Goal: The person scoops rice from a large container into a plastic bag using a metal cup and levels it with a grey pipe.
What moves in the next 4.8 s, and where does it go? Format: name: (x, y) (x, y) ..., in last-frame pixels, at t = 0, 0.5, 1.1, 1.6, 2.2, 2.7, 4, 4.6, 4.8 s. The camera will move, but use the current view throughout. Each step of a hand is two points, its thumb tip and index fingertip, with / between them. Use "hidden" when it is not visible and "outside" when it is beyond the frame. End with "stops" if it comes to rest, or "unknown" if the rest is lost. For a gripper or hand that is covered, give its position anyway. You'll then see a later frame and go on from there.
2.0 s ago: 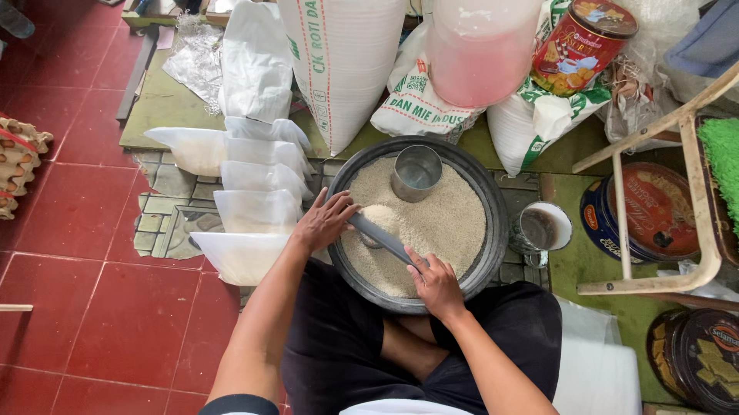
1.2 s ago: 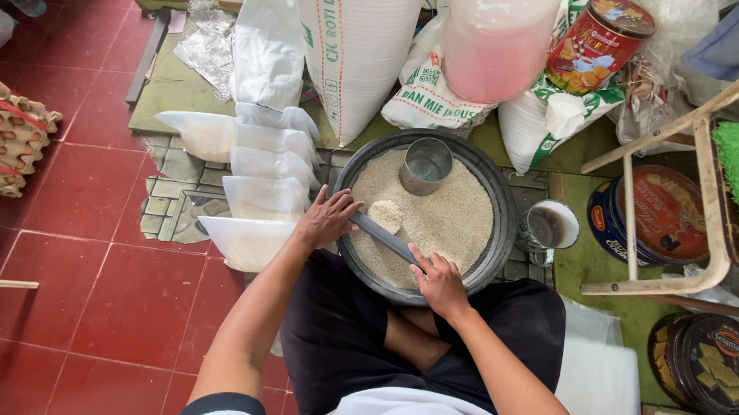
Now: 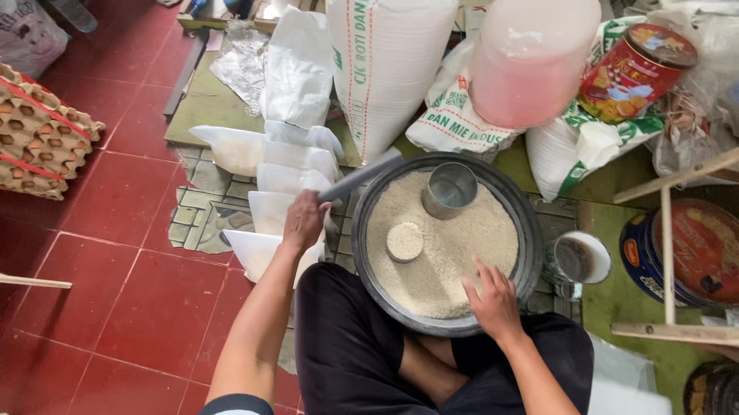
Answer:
grey pipe: (359, 176) (299, 172) (302, 183) stops
small metal measuring cup: (404, 243) (404, 243) (404, 243) (404, 243) (402, 243) (435, 251) (491, 192) (511, 195) (510, 195)
left hand: (331, 203)/(320, 197) (297, 203)/(284, 207) (357, 203)/(354, 188) (377, 245)/(385, 221) (382, 240)/(387, 219) (381, 238)/(391, 219) (427, 230)/(410, 187) (458, 215)/(446, 162) (457, 215)/(445, 162)
right hand: (463, 281)/(473, 258) (466, 294)/(467, 285) (457, 296)/(465, 289) (436, 289)/(455, 259) (385, 260)/(418, 223) (417, 266)/(452, 232) (475, 209)/(510, 170) (492, 212)/(532, 173) (492, 211)/(531, 173)

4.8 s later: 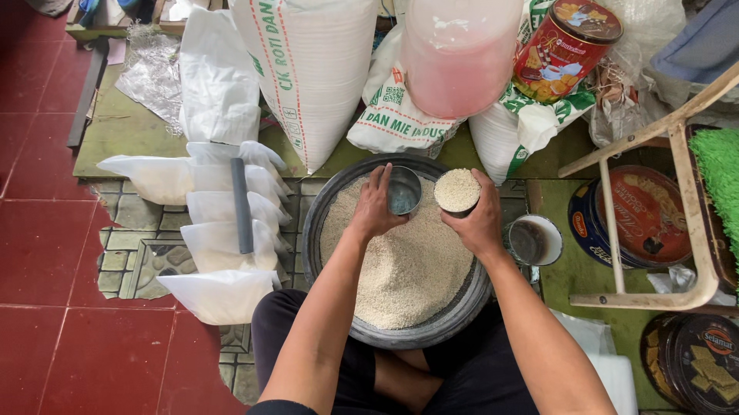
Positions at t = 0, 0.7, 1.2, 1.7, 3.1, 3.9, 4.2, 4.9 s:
small metal measuring cup: (457, 193) (439, 189) (436, 188) (438, 184) (441, 174) (444, 165) (447, 165) (454, 161)
left hand: (408, 219)/(388, 165) (396, 226)/(380, 183) (353, 237)/(347, 209) (347, 259)/(341, 243) (347, 261)/(341, 250) stops
right hand: (441, 213)/(474, 170) (427, 212)/(452, 166) (431, 213)/(445, 166) (434, 209)/(445, 160) (440, 199)/(435, 150) (439, 187)/(425, 145) (442, 185)/(427, 144) (449, 180)/(432, 146)

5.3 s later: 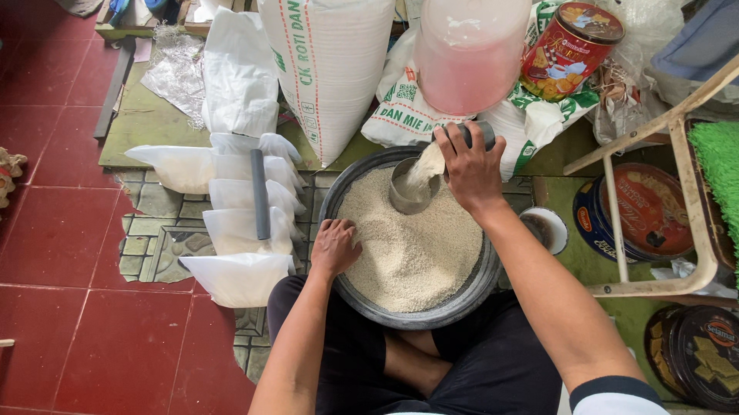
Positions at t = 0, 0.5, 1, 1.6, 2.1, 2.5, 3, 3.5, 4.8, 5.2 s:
small metal measuring cup: (461, 145) (473, 140) (464, 135) (470, 133) (461, 137) (461, 139) (455, 140) (454, 140) (416, 240) (375, 246)
left hand: (361, 245)/(355, 237) (362, 245)/(355, 236) (361, 245)/(355, 237) (361, 244)/(355, 237) (361, 245)/(355, 237) (361, 245)/(355, 238) (361, 246)/(354, 237) (361, 246)/(354, 237) (353, 238)/(356, 230) (344, 235)/(358, 215)
right hand: (455, 164)/(439, 130) (465, 154)/(449, 128) (457, 149)/(436, 124) (460, 145)/(440, 127) (452, 148)/(433, 133) (456, 154)/(433, 135) (450, 156)/(425, 141) (451, 158)/(424, 143) (417, 261)/(420, 220) (371, 268)/(383, 225)

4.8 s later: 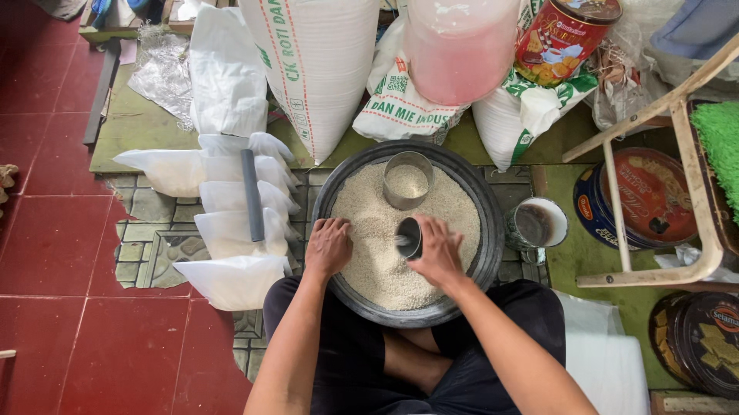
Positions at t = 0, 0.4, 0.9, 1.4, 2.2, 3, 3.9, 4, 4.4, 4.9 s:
small metal measuring cup: (412, 239) (370, 246) (374, 247) (372, 231) (363, 248) (365, 248) (364, 247) (364, 246) (366, 245) (402, 255)
green and white enamel mug: (536, 225) (536, 225) (536, 225) (547, 225) (460, 233) (446, 245) (436, 253) (429, 257) (436, 252) (476, 250)
left hand: (348, 239)/(351, 230) (339, 236)/(352, 215) (383, 278)/(369, 214) (351, 215)/(367, 227) (373, 266)/(355, 222) (376, 268)/(356, 222) (376, 266)/(356, 223) (376, 266)/(356, 222) (377, 268)/(358, 225) (414, 277)/(395, 231)
right hand: (414, 260)/(416, 218) (367, 269)/(378, 224) (524, 238)/(560, 238) (525, 231)/(532, 247) (451, 261)/(457, 248) (447, 280)/(459, 281) (428, 281)/(445, 282) (428, 277)/(447, 280) (451, 259)/(472, 281) (481, 249)/(509, 277)

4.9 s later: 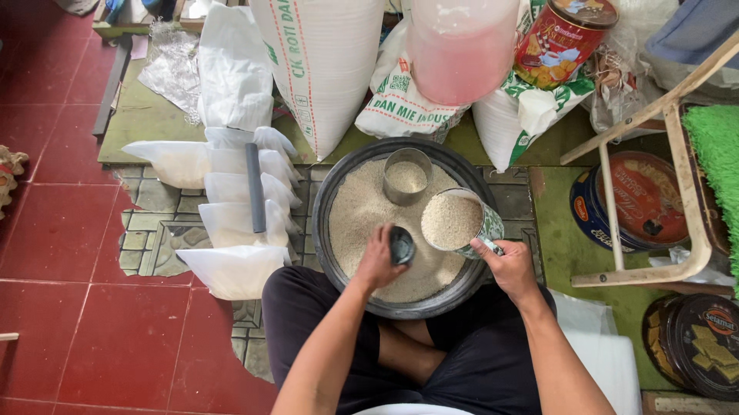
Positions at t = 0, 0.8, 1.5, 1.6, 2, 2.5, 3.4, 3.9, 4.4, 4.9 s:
small metal measuring cup: (398, 247) (378, 217) (376, 229) stops
green and white enamel mug: (461, 222) (454, 233) (438, 212) (435, 211) (431, 209) (427, 200) (414, 196) (417, 179) (413, 185) (417, 171)
left hand: (409, 269)/(392, 223) (388, 243)/(376, 198) (380, 252)/(366, 204) (381, 253)/(366, 204) (381, 251)/(366, 202) (382, 252)/(366, 206) stops
right hand: (474, 240)/(500, 267) (462, 252)/(489, 277) (425, 245)/(453, 260) (421, 243)/(451, 258) (414, 245)/(440, 258) (408, 238)/(433, 249) (397, 241)/(420, 249) (400, 226)/(422, 234) (398, 234)/(422, 244) (403, 220)/(425, 229)

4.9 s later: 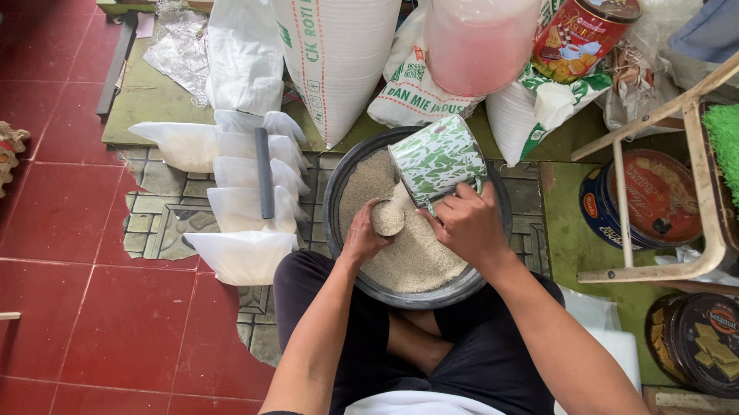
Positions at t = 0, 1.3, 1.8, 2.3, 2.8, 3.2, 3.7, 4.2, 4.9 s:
green and white enamel mug: (438, 160) (475, 156) (527, 180) (450, 223) (454, 201) (420, 178) (445, 172) (465, 170) (527, 188)
left hand: (392, 243)/(378, 200) (391, 243)/(377, 199) (373, 243)/(368, 199) (382, 244)/(372, 198) (387, 243)/(374, 192) (386, 244)/(372, 191) (387, 244)/(375, 194) (388, 244)/(376, 197) (355, 219)/(362, 214)
right hand: (421, 210)/(443, 220) (446, 204)/(469, 220) (537, 202)/(541, 237) (436, 257)/(448, 259) (436, 246)/(460, 253) (409, 228)/(426, 232) (428, 223)/(446, 229) (440, 213)/(464, 228) (507, 230)/(527, 247)

